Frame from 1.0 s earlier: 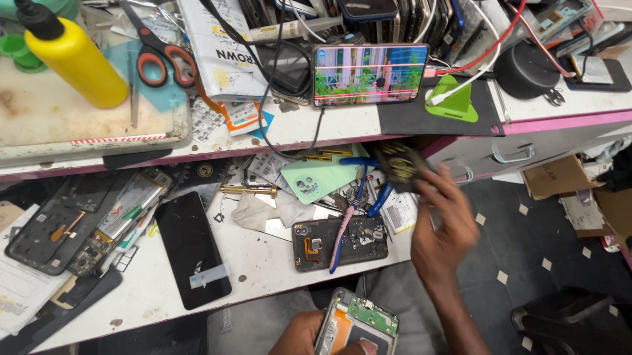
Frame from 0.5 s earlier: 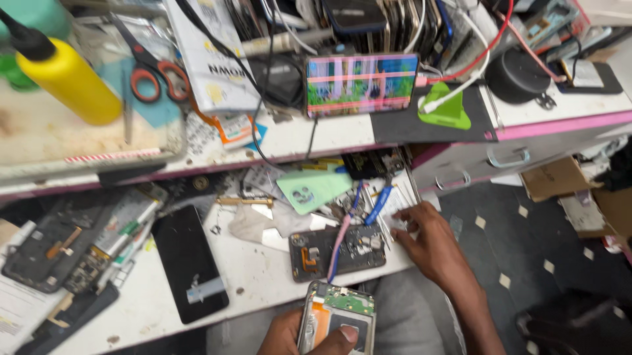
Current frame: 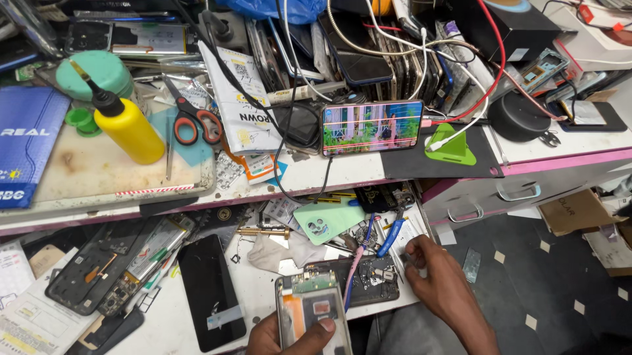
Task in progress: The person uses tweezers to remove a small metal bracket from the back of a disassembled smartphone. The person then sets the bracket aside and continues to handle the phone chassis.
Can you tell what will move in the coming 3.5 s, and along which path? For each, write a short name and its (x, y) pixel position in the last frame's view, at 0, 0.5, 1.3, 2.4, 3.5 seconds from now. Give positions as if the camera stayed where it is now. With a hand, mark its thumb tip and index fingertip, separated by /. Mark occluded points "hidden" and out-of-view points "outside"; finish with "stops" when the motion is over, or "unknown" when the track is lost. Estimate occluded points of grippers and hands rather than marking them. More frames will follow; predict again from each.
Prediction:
disassembled phone chassis with green circuit board: (313, 320) (327, 339) (327, 332) (324, 327) (331, 325)
small flat metal blade: (407, 260) (397, 303) (350, 312) (342, 313) (359, 302)
left hand: (326, 320)/(322, 307) (339, 320)/(345, 325) (337, 336)/(335, 345) (331, 334)/(327, 333) (341, 321)/(343, 323)
right hand: (409, 265)/(412, 252) (405, 308)/(407, 293) (365, 323)/(362, 304) (360, 321)/(355, 305) (372, 312)/(378, 297)

